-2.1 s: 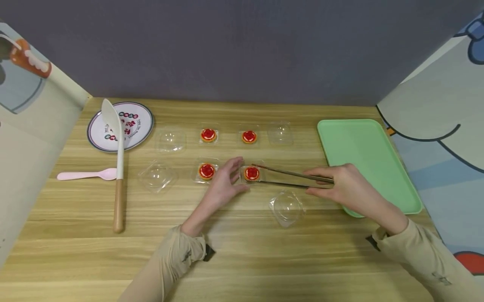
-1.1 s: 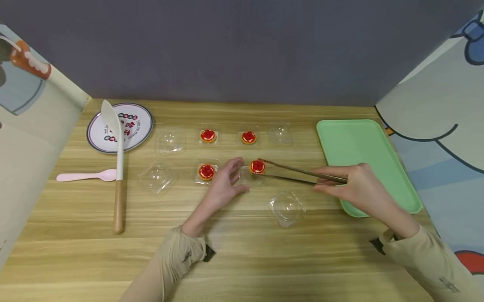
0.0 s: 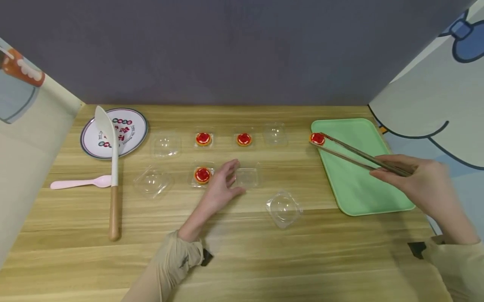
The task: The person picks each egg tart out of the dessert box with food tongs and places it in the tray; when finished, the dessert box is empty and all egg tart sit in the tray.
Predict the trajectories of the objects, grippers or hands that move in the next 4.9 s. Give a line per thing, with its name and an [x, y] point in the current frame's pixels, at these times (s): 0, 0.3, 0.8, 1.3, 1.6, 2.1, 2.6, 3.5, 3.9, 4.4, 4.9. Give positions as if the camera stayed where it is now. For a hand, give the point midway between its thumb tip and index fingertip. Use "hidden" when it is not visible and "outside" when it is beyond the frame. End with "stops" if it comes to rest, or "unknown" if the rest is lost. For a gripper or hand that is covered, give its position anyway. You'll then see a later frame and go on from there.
metal food tongs: [361, 158] [368, 156] [370, 155] [370, 155] [371, 155] [373, 156] [361, 151] [293, 164] [264, 169] [247, 174] [243, 174]
red-topped egg tart: [318, 139] [328, 137] [334, 137] stops
right hand: [379, 168] [387, 165] [387, 161] [386, 162] [386, 164] [387, 163] [379, 161] [308, 171] [279, 174] [261, 177] [257, 177]

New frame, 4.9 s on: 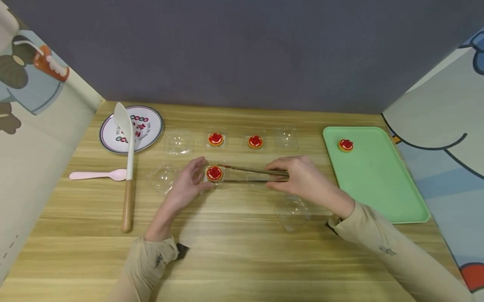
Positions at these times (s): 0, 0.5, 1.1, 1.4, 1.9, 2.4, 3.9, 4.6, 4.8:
metal food tongs: [254, 175] [253, 174] [251, 173] [250, 173] [248, 174] [250, 172] [318, 166] [360, 173] [372, 174]
red-topped egg tart: [215, 174] [215, 174] [215, 174] [216, 171] [215, 172] [216, 170] [276, 149] [318, 148] [329, 148]
right hand: [267, 179] [265, 178] [263, 177] [263, 179] [262, 178] [264, 177] [333, 177] [376, 183] [388, 184]

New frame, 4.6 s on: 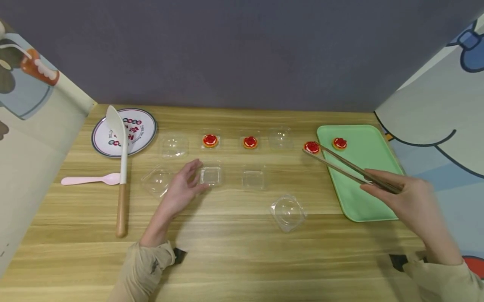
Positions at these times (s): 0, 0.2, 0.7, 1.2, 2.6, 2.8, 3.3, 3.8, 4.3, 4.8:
metal food tongs: [354, 171] [365, 172] [389, 173] [396, 173] [395, 169] [397, 170] [392, 164] [350, 161] [303, 153] [285, 148]
red-topped egg tart: [312, 148] [323, 147] [349, 145] [364, 147] stops
left hand: [204, 173] [204, 173] [204, 173] [204, 173] [204, 172] [204, 172] [209, 160] [227, 146] [237, 140] [241, 141]
right hand: [369, 181] [381, 182] [405, 183] [415, 183] [410, 180] [414, 181] [409, 175] [367, 169] [320, 159] [300, 153]

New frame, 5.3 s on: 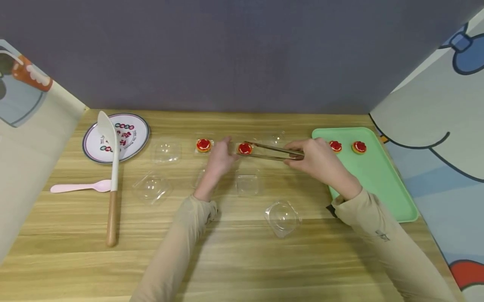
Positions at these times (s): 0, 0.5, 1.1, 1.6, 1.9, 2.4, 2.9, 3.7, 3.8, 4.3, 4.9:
metal food tongs: [274, 153] [273, 152] [274, 154] [287, 153] [312, 158] [356, 177] [379, 191] [383, 200] [383, 200] [385, 198] [364, 181]
red-topped egg tart: [245, 148] [242, 149] [243, 150] [251, 144] [272, 143] [315, 155] [339, 166] [343, 175] stops
left hand: [237, 146] [237, 148] [238, 148] [239, 149] [240, 149] [240, 149] [241, 149] [241, 150] [240, 150] [236, 149] [202, 140]
right hand: [287, 156] [286, 158] [287, 158] [301, 159] [328, 166] [374, 186] [396, 202] [400, 212] [400, 212] [401, 212] [381, 192]

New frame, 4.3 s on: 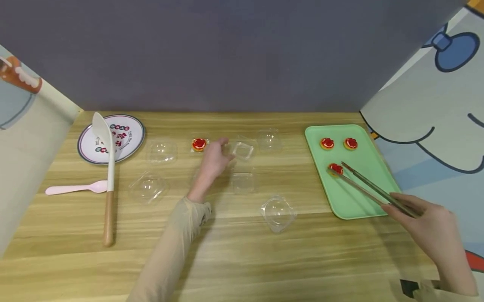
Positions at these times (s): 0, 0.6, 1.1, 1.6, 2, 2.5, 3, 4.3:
metal food tongs: [376, 191] [355, 175] [304, 161] [254, 149] [236, 147] [230, 146] [228, 146] [249, 144]
red-topped egg tart: [199, 144] [199, 144] [199, 144] [199, 144] [199, 144] [201, 144] [200, 145] [213, 138]
left hand: [232, 148] [198, 139] [192, 142] stops
right hand: [391, 203] [372, 185] [320, 168] [271, 153] [251, 150] [244, 147] [241, 147] [264, 146]

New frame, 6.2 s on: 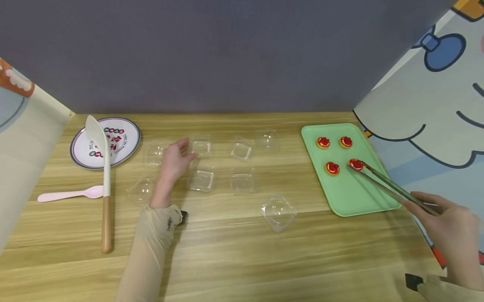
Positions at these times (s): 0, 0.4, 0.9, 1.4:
metal food tongs: [395, 190] [393, 188] [386, 184] [315, 188]
right hand: [416, 201] [412, 201] [403, 197] [332, 200]

